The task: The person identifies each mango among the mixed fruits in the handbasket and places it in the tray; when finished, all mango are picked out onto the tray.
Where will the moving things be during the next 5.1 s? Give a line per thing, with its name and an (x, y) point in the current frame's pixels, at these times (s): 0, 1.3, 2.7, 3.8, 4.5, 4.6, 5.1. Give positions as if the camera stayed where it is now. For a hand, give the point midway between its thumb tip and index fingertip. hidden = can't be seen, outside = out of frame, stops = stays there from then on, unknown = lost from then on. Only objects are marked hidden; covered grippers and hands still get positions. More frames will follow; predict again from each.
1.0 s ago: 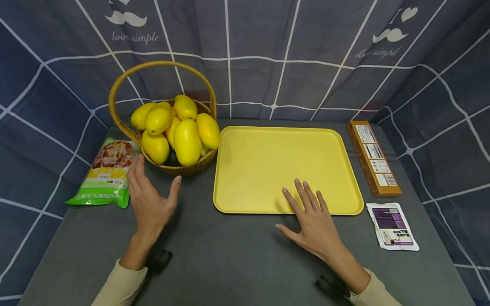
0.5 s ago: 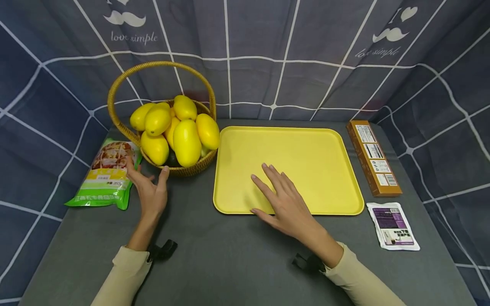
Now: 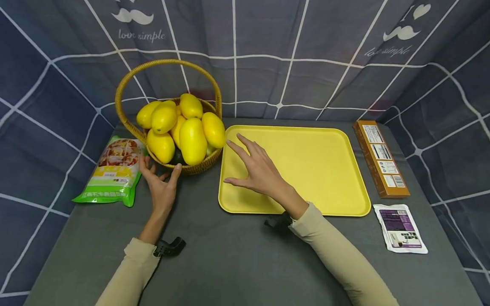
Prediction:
yellow mango: (193, 141) (193, 141) (247, 139) (242, 144) stops
right hand: (223, 162) (188, 146) (242, 141) (238, 144) stops

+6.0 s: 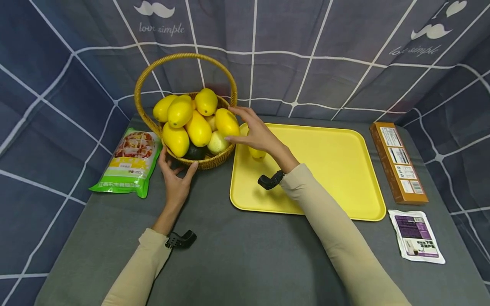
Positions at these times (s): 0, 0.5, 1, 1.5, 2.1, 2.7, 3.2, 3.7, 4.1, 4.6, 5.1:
yellow mango: (227, 124) (226, 124) (225, 127) (225, 129) (234, 131) (262, 135) (282, 139) stops
right hand: (224, 123) (221, 125) (220, 130) (218, 133) (228, 134) (258, 139) (277, 141) (279, 143) stops

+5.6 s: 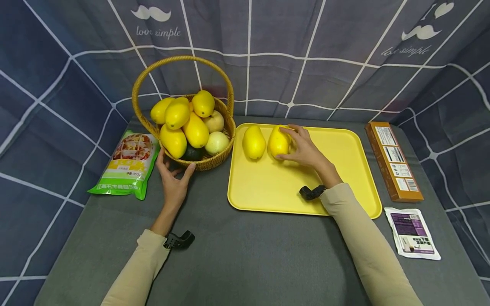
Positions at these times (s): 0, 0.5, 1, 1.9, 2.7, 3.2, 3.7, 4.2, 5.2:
yellow mango: (177, 114) (177, 114) (177, 114) (177, 114) (176, 113) (176, 114) (179, 113) (192, 116) (228, 146)
right hand: (278, 143) (255, 134) (224, 135) (185, 121) (164, 114) (163, 113) (169, 115) (185, 120) (224, 155)

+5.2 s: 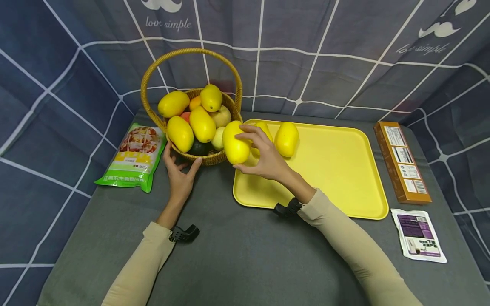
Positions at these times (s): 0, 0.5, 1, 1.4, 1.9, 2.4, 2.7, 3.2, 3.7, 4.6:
yellow mango: (236, 142) (251, 165) (256, 173) (253, 176) stops
right hand: (232, 151) (248, 175) (252, 183) (251, 186) (251, 185) (252, 185) (249, 178) (226, 155) (203, 137) (180, 132)

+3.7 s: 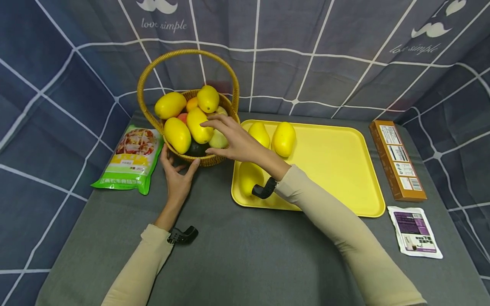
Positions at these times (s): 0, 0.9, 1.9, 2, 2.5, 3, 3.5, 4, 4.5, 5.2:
yellow mango: (178, 135) (178, 135) (176, 135) (177, 134) (177, 129) (193, 129) (221, 135) (263, 134) (297, 133) (312, 141)
right hand: (200, 138) (177, 133) (170, 138) (171, 138) (173, 133) (190, 134) (220, 141) (264, 140) (298, 138) (313, 143)

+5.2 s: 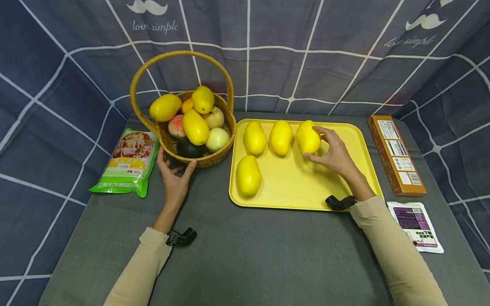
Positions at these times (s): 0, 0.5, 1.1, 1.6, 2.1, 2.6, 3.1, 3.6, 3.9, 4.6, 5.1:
right hand: (310, 141) (307, 144) (307, 145) (308, 145) (308, 141) (262, 130) (220, 133) (196, 134) (189, 132) (189, 132) (198, 133)

